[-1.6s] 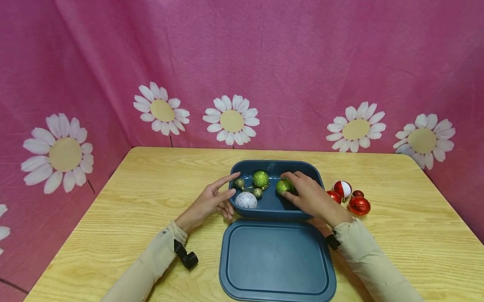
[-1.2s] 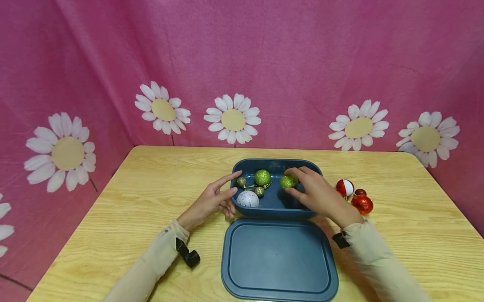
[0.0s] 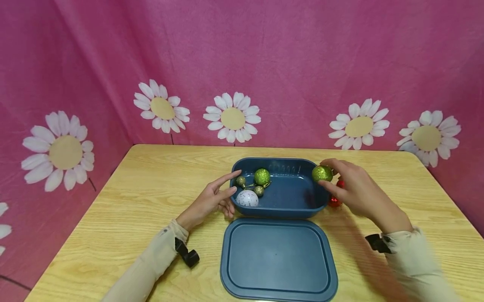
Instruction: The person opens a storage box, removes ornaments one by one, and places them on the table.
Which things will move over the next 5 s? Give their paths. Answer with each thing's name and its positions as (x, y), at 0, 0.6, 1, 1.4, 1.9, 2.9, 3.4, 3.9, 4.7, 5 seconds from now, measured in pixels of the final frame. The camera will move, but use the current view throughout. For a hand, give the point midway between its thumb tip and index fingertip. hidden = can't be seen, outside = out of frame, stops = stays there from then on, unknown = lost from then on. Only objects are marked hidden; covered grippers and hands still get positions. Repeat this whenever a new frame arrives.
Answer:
large green glitter ornament: (322, 174) (361, 165) (359, 174) (359, 180) stops
right hand: (319, 174) (356, 164) (356, 171) (354, 176) (354, 176) (353, 167) (335, 168) (330, 169) (306, 178) (283, 187)

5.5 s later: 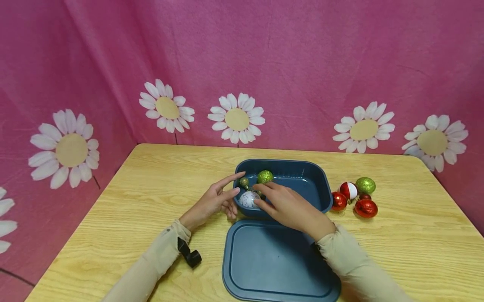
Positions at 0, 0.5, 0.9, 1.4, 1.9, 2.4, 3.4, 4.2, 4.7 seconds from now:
white speckled ornament: (250, 200) (251, 201) (255, 200) (257, 199) (258, 198) (263, 197) (292, 194) (333, 174) (354, 180)
right hand: (256, 193) (253, 194) (257, 192) (259, 193) (259, 193) (263, 194) (291, 190) (333, 172) (352, 177)

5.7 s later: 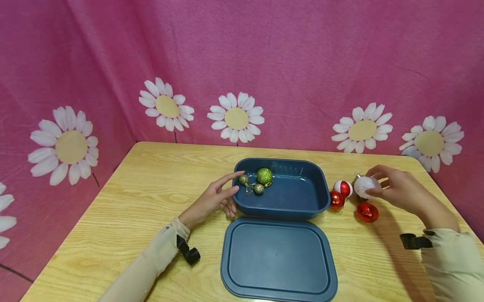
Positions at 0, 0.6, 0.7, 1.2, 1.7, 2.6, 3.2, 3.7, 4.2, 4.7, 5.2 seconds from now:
white speckled ornament: (366, 187) (352, 188) (352, 188) (348, 184) stops
large green glitter ornament: (264, 175) (264, 175) (264, 175) (264, 175) (264, 175) (258, 176) (257, 185) (256, 188) (260, 185) (277, 183) (298, 180)
right hand: (361, 183) (348, 183) (347, 184) (353, 174) (302, 167) (261, 180) (262, 183) (258, 185) (261, 183) (278, 183) (297, 180)

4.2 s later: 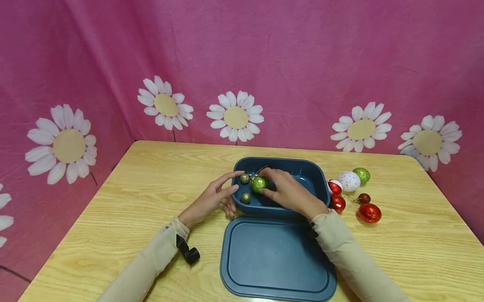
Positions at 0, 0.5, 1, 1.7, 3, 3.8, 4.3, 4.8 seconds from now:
large green glitter ornament: (259, 184) (277, 182) (298, 179) (322, 170) (346, 171) (334, 178) (336, 174) (336, 174)
right hand: (261, 182) (278, 182) (297, 179) (320, 170) (344, 169) (334, 175) (268, 185) (245, 196)

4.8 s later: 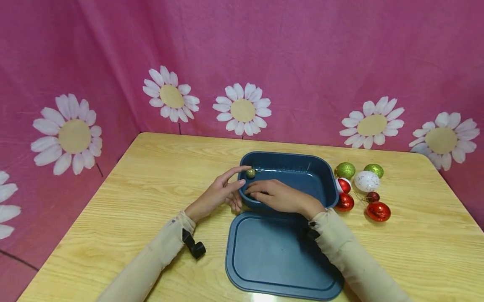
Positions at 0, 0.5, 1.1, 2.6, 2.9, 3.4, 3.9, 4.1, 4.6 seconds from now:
small gold glitter ornament: (255, 194) (259, 194) (260, 192) (304, 186) (313, 180) (350, 185) (359, 187) (354, 191) (353, 193)
right hand: (251, 192) (257, 191) (258, 187) (300, 185) (309, 180) (344, 182) (352, 186) (350, 190) (349, 190)

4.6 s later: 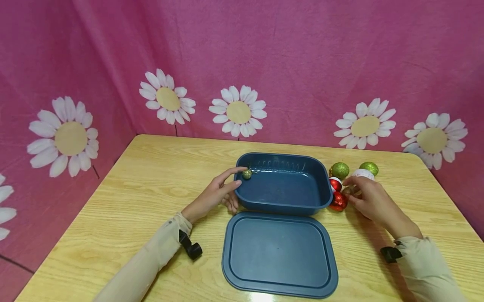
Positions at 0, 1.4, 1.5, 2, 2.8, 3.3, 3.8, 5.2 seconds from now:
small gold glitter ornament: (247, 174) (247, 174) (247, 174) (247, 174) (251, 174) (256, 181) (255, 186) (258, 183)
right hand: (344, 189) (284, 192) (280, 191) (262, 179) (252, 183) (256, 183) stops

